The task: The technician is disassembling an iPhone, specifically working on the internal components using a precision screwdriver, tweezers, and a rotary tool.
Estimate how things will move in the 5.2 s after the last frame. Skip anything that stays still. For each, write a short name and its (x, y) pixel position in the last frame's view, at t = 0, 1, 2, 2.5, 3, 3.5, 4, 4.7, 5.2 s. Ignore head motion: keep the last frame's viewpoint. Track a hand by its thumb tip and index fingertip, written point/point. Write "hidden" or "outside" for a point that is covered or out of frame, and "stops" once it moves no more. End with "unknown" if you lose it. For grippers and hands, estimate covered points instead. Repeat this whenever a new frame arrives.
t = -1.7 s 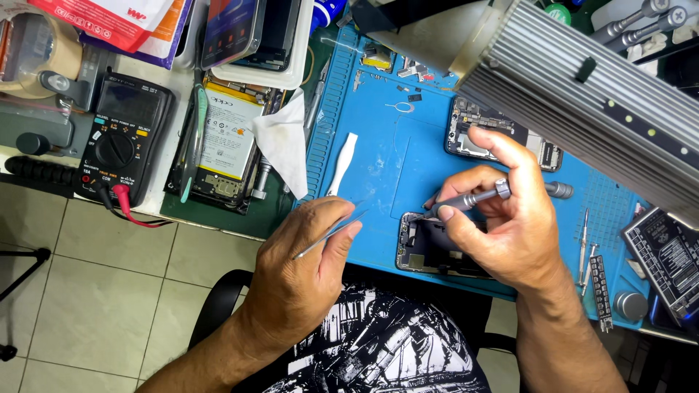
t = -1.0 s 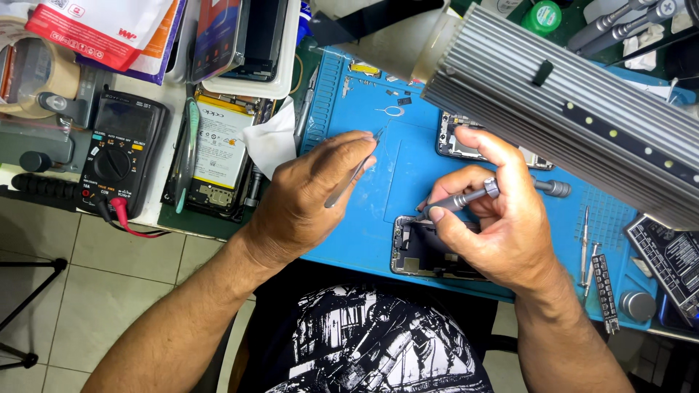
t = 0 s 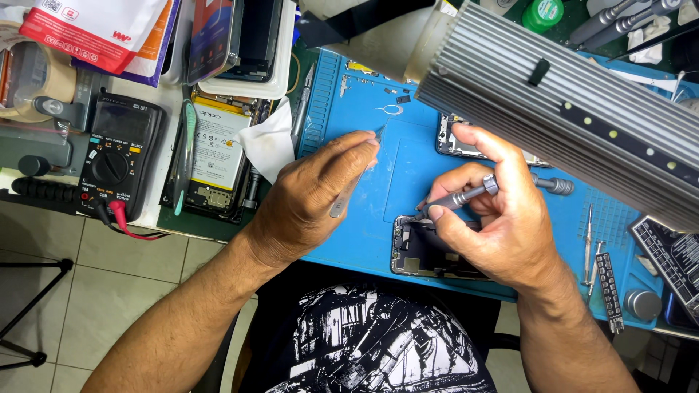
grey precision screwdriver: (461, 196) (460, 195) (461, 196) (463, 198) (461, 203) (459, 205) (455, 206) (455, 210) (456, 214)
metal tweezers: (355, 178) (353, 177) (335, 148) (357, 141) (385, 151) stops
left hand: (361, 162)/(372, 148) (356, 160)/(371, 149) (360, 146)/(362, 134) (372, 167)/(373, 170) (392, 177)/(390, 186) (394, 178)/(395, 190) (396, 177)/(394, 191) stops
right hand: (430, 209)/(458, 133) (428, 208)/(457, 131) (432, 209)/(459, 130) (431, 208)/(461, 131) (431, 214)/(466, 134) (433, 215)/(462, 138) (429, 218)/(460, 141) (431, 220)/(462, 151) (430, 222)/(462, 156)

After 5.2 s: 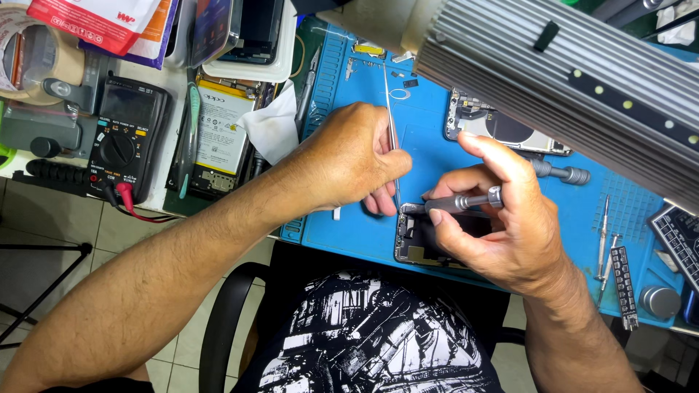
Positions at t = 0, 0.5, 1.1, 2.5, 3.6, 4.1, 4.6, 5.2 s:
grey precision screwdriver: (460, 202) (461, 202) (460, 204) (482, 189) (494, 177) (520, 176) (518, 175) (511, 186)
metal tweezers: (391, 133) (390, 133) (389, 134) (391, 135) (337, 145) (327, 104) (321, 125) (321, 125)
left hand: (398, 163)/(392, 179) (396, 165)/(391, 190) (394, 165)/(389, 188) (397, 165)/(391, 198) (363, 163)/(366, 157) (329, 132)/(307, 145) (423, 180)/(421, 167) (433, 166)/(439, 163)
right hand: (433, 210)/(467, 141) (432, 212)/(471, 141) (433, 214)/(472, 144) (461, 193)/(485, 158) (475, 178)/(494, 151) (506, 176)/(537, 144) (502, 183)/(534, 142) (491, 187)/(546, 154)

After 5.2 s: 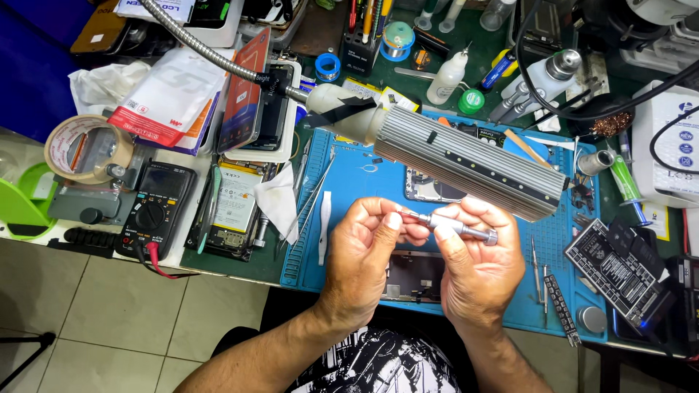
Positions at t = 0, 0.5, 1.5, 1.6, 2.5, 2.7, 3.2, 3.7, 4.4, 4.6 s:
grey precision screwdriver: (451, 226) (452, 229) (451, 232) (451, 232) (452, 234) (452, 234) (468, 226) (461, 226) (452, 223) (453, 222)
metal tweezers: (313, 194) (313, 194) (313, 194) (313, 194) (313, 194) (313, 194) (320, 182) (319, 173) (223, 165) (227, 163)
white cleaning cloth: (278, 201) (278, 201) (278, 201) (278, 201) (278, 201) (278, 201) (278, 201) (285, 201) (294, 200) (297, 197)
left hand: (396, 214)/(401, 212) (394, 216)/(398, 216) (398, 222)/(400, 221) (398, 222)/(399, 221) (397, 225)/(400, 223) (398, 227)/(401, 223) (328, 212)/(311, 210) (304, 200)/(309, 192) (264, 182)/(267, 181) (263, 177)/(263, 174)
right hand: (438, 227)/(470, 203) (443, 232)/(472, 206) (442, 236)/(468, 210) (442, 235)/(466, 209) (442, 237)/(467, 210) (443, 236)/(468, 211) (455, 225)/(482, 208) (450, 222)/(474, 200) (441, 219)/(462, 198) (445, 218)/(465, 198)

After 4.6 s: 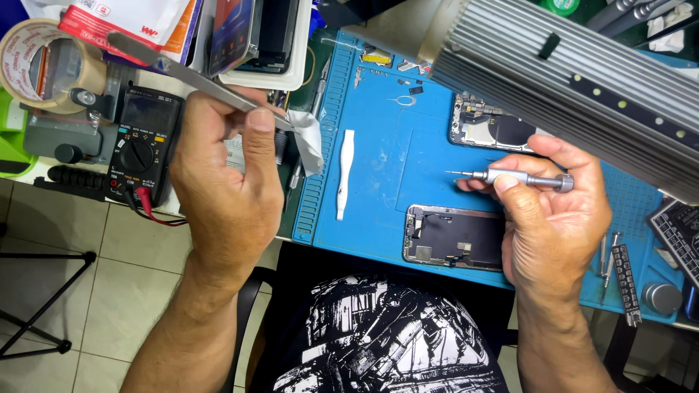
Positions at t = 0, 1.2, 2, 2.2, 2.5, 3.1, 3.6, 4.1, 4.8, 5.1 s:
metal tweezers: (210, 87) (339, 194) (341, 193) (342, 193) (341, 193) (341, 194) (349, 243) (370, 280) (352, 250) (378, 254)
white cleaning cloth: (307, 140) (333, 145) stops
left hand: (257, 110)/(258, 106) (370, 203)/(365, 196) (369, 200)/(369, 200) (369, 200)/(369, 200) (369, 200)/(367, 199) (369, 202)/(366, 201) (379, 236)/(369, 217) (399, 261)/(385, 254) (376, 241)/(372, 223) (400, 244)/(395, 232)

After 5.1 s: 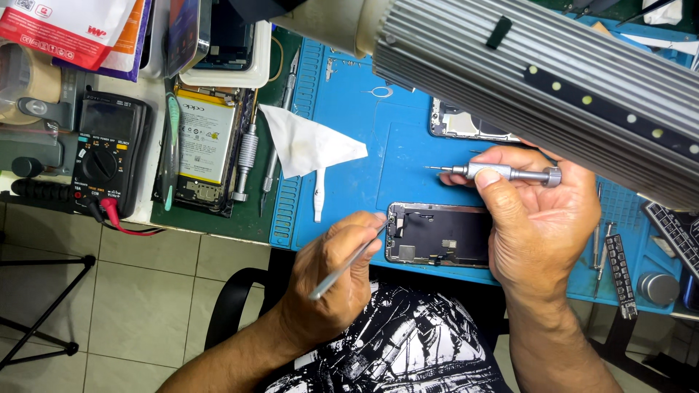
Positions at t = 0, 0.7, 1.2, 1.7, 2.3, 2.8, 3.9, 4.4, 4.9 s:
grey precision screwdriver: (499, 172) (500, 175) (499, 176) (475, 191) (468, 195) (454, 203) (450, 211) (450, 210) (443, 211)
metal tweezers: (349, 260) (364, 241) (365, 240) (364, 238) (364, 237) (363, 237) (362, 235) (361, 234) (347, 235)
left hand: (373, 249)/(367, 236) (382, 232)/(381, 218) (382, 231)/(384, 218) (379, 231)/(383, 215) (380, 229)/(383, 216) (379, 229)/(381, 216) (379, 228)/(383, 215) (379, 228)/(382, 214) (368, 231)/(369, 214)
right hand: (483, 169)/(523, 144) (478, 169)/(479, 167) (479, 172)/(477, 171) (458, 193)/(520, 191) (447, 201)/(510, 197) (430, 209)/(471, 139) (429, 214)/(475, 148) (429, 212)/(475, 147) (423, 216)/(469, 151)

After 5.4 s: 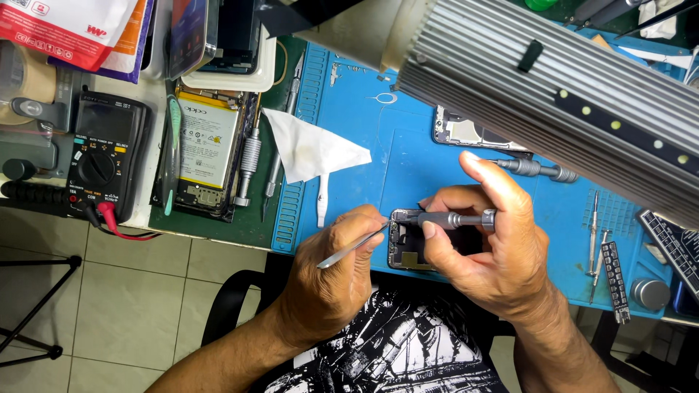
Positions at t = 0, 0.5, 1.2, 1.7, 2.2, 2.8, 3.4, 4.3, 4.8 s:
grey precision screwdriver: (447, 219) (446, 221) (442, 221) (439, 221) (435, 221) (419, 214) (411, 217) (406, 221) (401, 227)
metal tweezers: (355, 245) (355, 244) (352, 243) (352, 243) (351, 242) (344, 238) (349, 237) (343, 231) (341, 220)
left hand: (372, 238)/(376, 222) (373, 238)/(376, 220) (372, 239)/(374, 220) (374, 237)/(373, 221) (372, 238)/(372, 221) (360, 234)/(364, 219) (367, 234)/(362, 225) (360, 233)/(362, 218) (358, 227)/(363, 220)
right hand: (427, 224)/(473, 161) (426, 224)/(468, 163) (424, 225)/(465, 163) (421, 225)/(460, 163) (419, 225)/(454, 163) (405, 222)/(406, 151) (390, 233)/(389, 169) (394, 236)/(388, 163) (406, 242)/(380, 173)

